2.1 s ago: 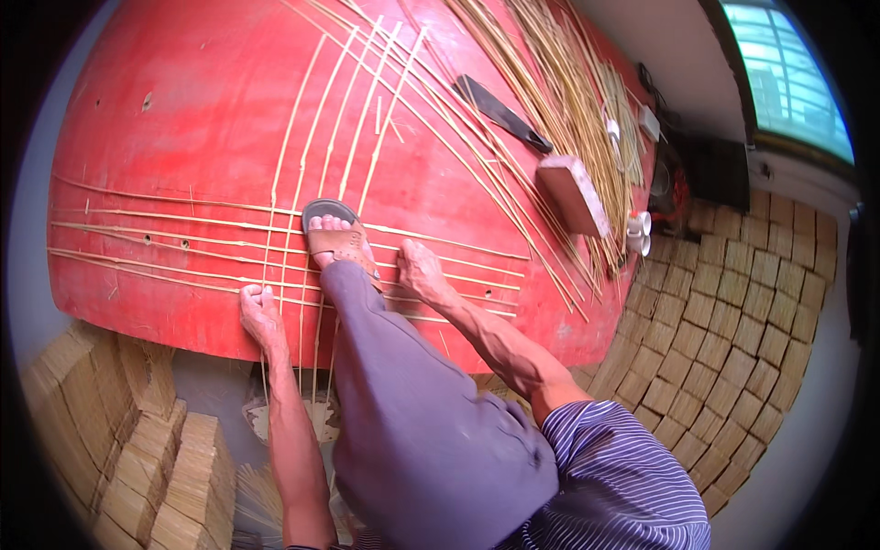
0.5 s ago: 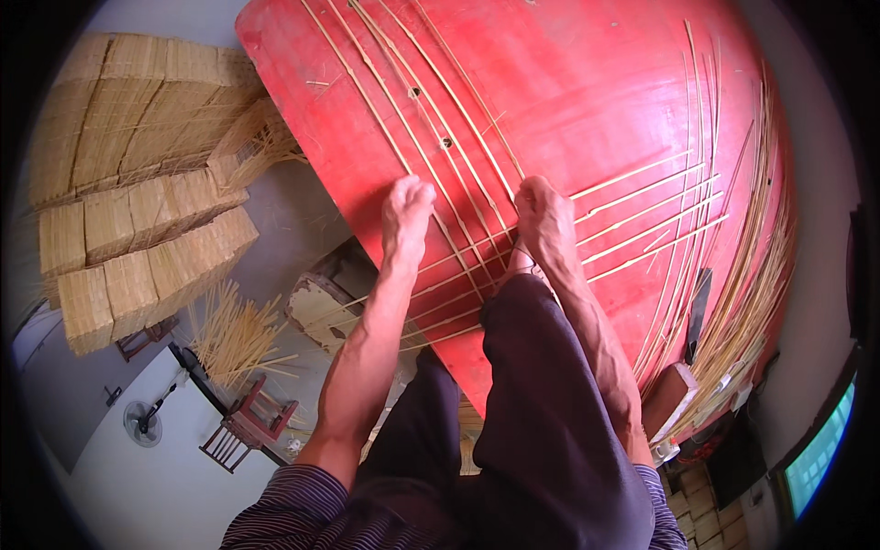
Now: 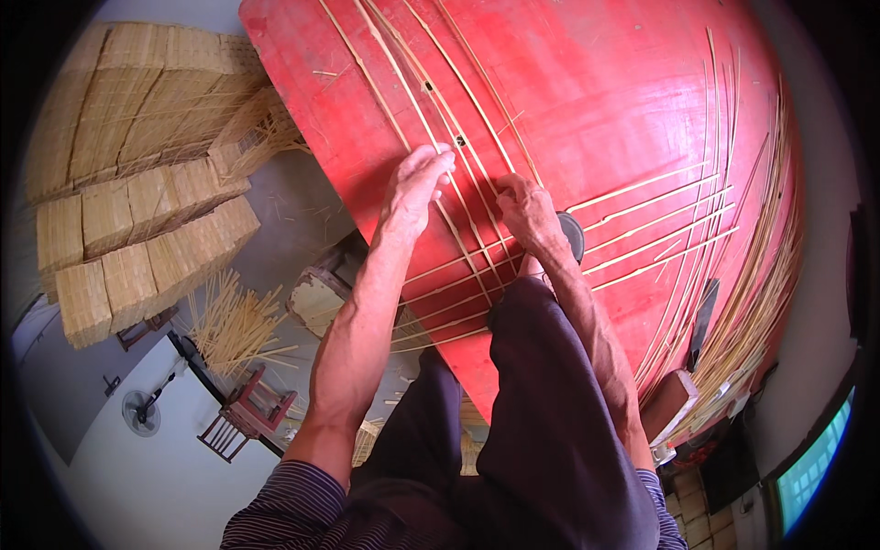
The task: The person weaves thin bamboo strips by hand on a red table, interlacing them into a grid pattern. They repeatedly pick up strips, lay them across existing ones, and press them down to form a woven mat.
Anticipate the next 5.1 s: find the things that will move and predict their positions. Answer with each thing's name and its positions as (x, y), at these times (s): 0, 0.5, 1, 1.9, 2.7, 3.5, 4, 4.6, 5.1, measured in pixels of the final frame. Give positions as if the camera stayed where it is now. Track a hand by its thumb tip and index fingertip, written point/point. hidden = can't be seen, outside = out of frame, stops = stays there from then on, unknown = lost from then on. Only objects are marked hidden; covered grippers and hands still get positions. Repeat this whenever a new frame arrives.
thin bamboo strip: hidden hidden hidden hidden (541, 114) (511, 163) (497, 170) (489, 205) (491, 213)
long bamboo strip: (455, 188) (464, 179) (473, 176) (483, 190) (467, 182) (467, 211) stops
long bamboo strip: (491, 186) (492, 180) (493, 173) (500, 185) (493, 175) (501, 201) stops
long bamboo strip: (512, 169) (515, 177) (519, 186) stops
left hand: (451, 158)/(444, 151) (483, 140)/(491, 135) (473, 111)/(484, 96) (396, 65)/(452, 68) (387, 105)/(402, 101) (340, 208)/(364, 201) (419, 207)/(417, 189) (451, 235)/(452, 219) (460, 239)/(456, 225)
right hand: (505, 195)/(502, 185) (518, 180)/(524, 170) (631, 201)/(629, 199) (803, 157)/(803, 163) (564, 121)/(573, 118) (559, 154)/(574, 142) (556, 154)/(555, 150) (556, 182)/(556, 176) (560, 190)/(560, 183)

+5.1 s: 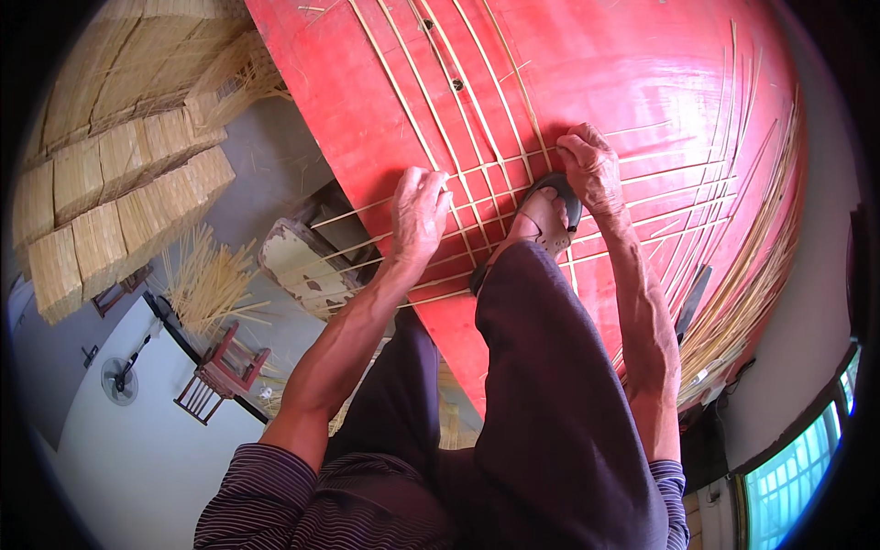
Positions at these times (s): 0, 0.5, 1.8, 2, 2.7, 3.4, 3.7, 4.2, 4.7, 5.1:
thin bamboo strip: (484, 166) (487, 170) (494, 165) (494, 164) (498, 162) (479, 167) (477, 168) (478, 169) (492, 164) (498, 155)
left hand: (447, 193)/(445, 176) (448, 189)/(446, 180) (469, 206)/(453, 196) (470, 205)/(454, 195) (469, 207)/(453, 194) (466, 207)/(449, 195) (469, 205)/(453, 194) (470, 206)/(454, 194) (452, 196)/(441, 192) (445, 183)/(438, 185)
right hand: (562, 150)/(562, 142) (562, 149)/(563, 143) (532, 173)/(529, 155) (538, 171)/(532, 156) (553, 154)/(553, 147) (529, 162)/(537, 154) (512, 172)/(511, 162) (514, 172)/(516, 163) (568, 267)/(563, 272) (561, 257)/(557, 264)

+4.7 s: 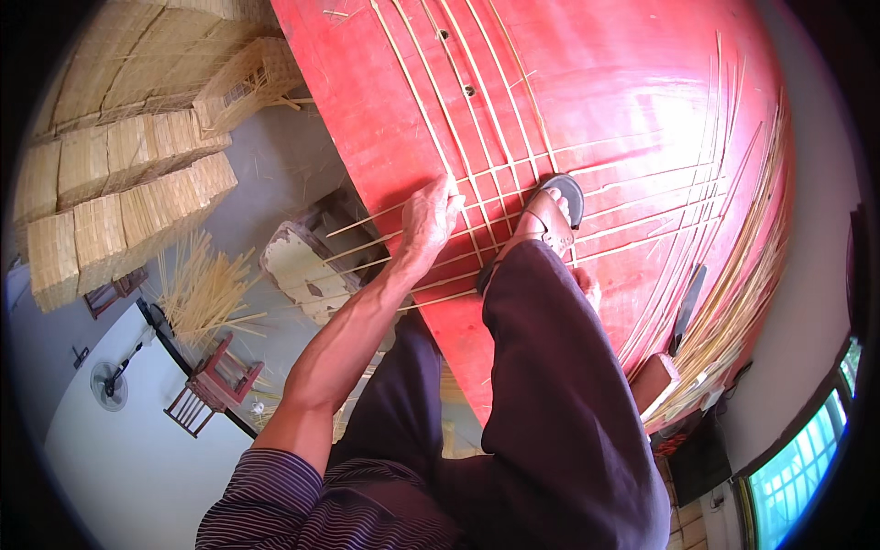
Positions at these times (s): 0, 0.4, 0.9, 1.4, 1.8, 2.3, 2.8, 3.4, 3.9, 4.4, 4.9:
thin bamboo strip: (500, 166) (505, 158) (501, 169) (480, 179) stops
thin bamboo strip: hidden hidden hidden hidden hidden hidden hidden (692, 240) (736, 153) (544, 67) (497, 79)
long bamboo strip: (448, 172) (448, 172) (448, 172) (430, 92) (437, 79) (470, 71) (498, 60) (474, 65) (464, 66) (441, 76) (438, 94)
long bamboo strip: (491, 166) (491, 166) (491, 166) (491, 166) (472, 93) (498, 79) (532, 63) (514, 64) (510, 68) (498, 69) (481, 91)
long bamboo strip: (531, 155) (531, 155) (531, 155) (509, 78) (524, 66) (534, 69) (547, 73) (532, 72) (524, 80) stops
left hand: (461, 198)/(451, 194) (453, 188)/(446, 189) (460, 180)/(458, 181) (433, 95)/(424, 100) (447, 59)/(440, 65) (460, 46)/(464, 33) (467, 22)/(487, 17) outside/(481, 11) (430, 3)/(477, 15) (412, 20)/(430, 26) (364, 83)/(378, 83)
right hand: (569, 271)/(565, 276) (562, 261)/(558, 268) (570, 254)/(568, 261) (515, 100)/(522, 96) (510, 107)/(511, 112) (500, 109)/(499, 109) (652, 252)/(653, 251) (687, 302)/(683, 301) (731, 173)/(732, 156) (549, 83)/(557, 74) (520, 76)/(524, 78)

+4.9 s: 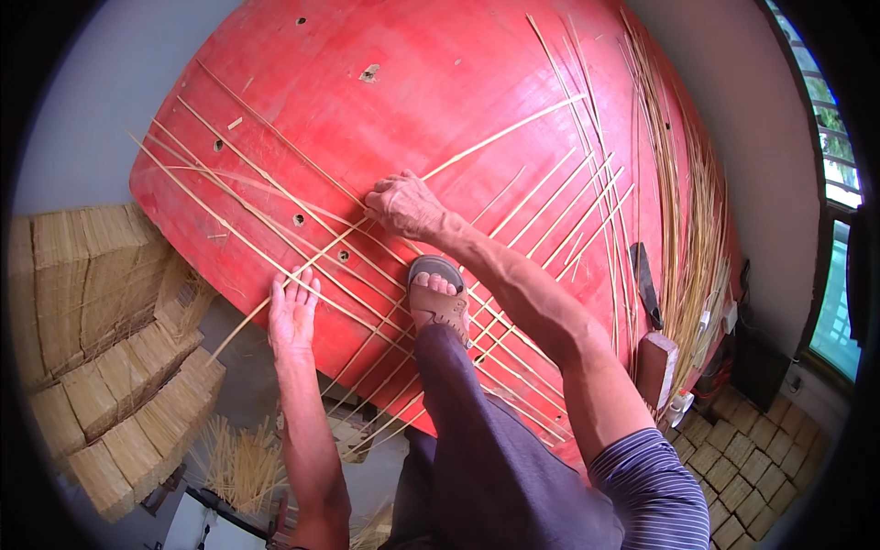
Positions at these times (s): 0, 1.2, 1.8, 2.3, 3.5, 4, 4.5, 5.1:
thin bamboo strip: (363, 221) (382, 243) (379, 246) (382, 270) (395, 277) stops
long bamboo strip: (320, 271) (320, 271) (320, 271) (320, 271) (327, 282) (328, 281) (337, 280) (331, 261)
long bamboo strip: (369, 210) (369, 210) (369, 210) (369, 210) (377, 215) (375, 214) (384, 213) (384, 228)
left hand: (270, 283)/(282, 270) (268, 345)/(277, 339) (283, 345)/(289, 343) (342, 320)/(337, 309) (306, 256)/(308, 254) (321, 239)/(330, 236) (337, 219)/(340, 216) (317, 190)/(318, 168)
right hand: (378, 209)/(383, 207) (434, 199)/(441, 187) (431, 199)/(437, 189) (428, 222)/(429, 215) (366, 259)/(375, 242) (363, 260)/(371, 249) (386, 230)/(391, 220) (563, 237)/(562, 239)

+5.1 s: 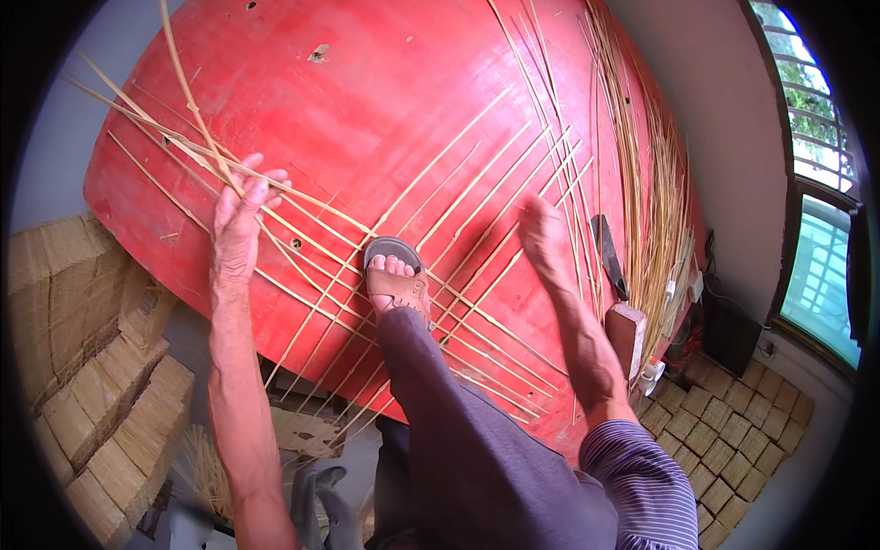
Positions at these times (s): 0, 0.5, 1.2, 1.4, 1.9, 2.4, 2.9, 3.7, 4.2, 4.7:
thin bamboo strip: hidden (582, 230) (556, 144) (244, 213) (318, 205) (320, 211) (325, 211) (312, 242) (328, 257) (329, 250)
long bamboo strip: (282, 250) (284, 250) (281, 248) (277, 255) (274, 271) stops
long bamboo strip: (326, 227) (326, 227) (326, 227) (326, 227) (326, 227) (326, 227) (326, 227) (326, 227) (326, 227) (307, 212)
left hand: (264, 177)/(265, 154) (221, 181)/(237, 149) (214, 175)/(245, 150) (226, 185)/(246, 166) (200, 321)/(209, 307) (229, 315)/(237, 303) (237, 307)/(248, 297) (278, 296)/(270, 282) (300, 311)/(292, 299) (252, 264)/(250, 262)
right hand: (522, 211)/(521, 213) (585, 245)/(583, 244) (512, 124)/(499, 96) (282, 194)/(282, 186) (375, 149)/(383, 140) (373, 153)/(381, 137) (382, 145)/(391, 128) (359, 185)/(359, 180) (369, 198)/(369, 190) (312, 216)/(320, 200)

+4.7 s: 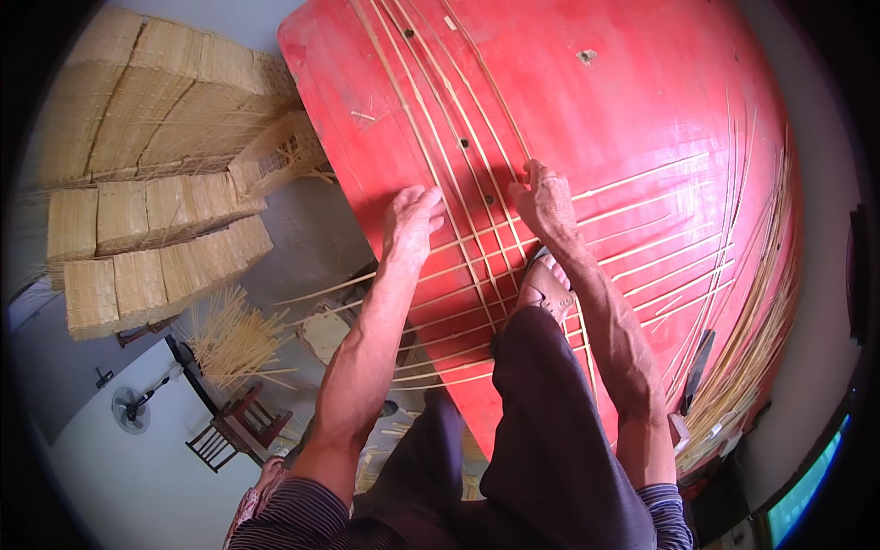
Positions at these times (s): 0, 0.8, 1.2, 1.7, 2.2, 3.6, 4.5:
thin bamboo strip: hidden hidden hidden hidden hidden (525, 148) (510, 170)
long bamboo strip: (451, 223) (459, 209) (476, 203) (507, 200) (530, 213) (451, 187) (459, 204)
long bamboo strip: (488, 214) (489, 206) (494, 204) (491, 195) (510, 202) (496, 189) (496, 189)
long bamboo strip: (516, 180) (514, 171) (515, 159) (527, 191) (545, 204) (527, 184) (527, 184)
left hand: (431, 190)/(424, 187) (469, 154)/(469, 155) (481, 152)/(488, 154) (471, 130)/(481, 106) (441, 106)/(478, 105) (386, 157)/(389, 155) (335, 214)/(340, 213)
right hand: (512, 185)/(525, 177) (517, 188)/(521, 175) (502, 192)/(511, 174) (647, 269)/(648, 266) (713, 358)/(707, 363) (602, 148)/(615, 148) (592, 149)/(606, 137)

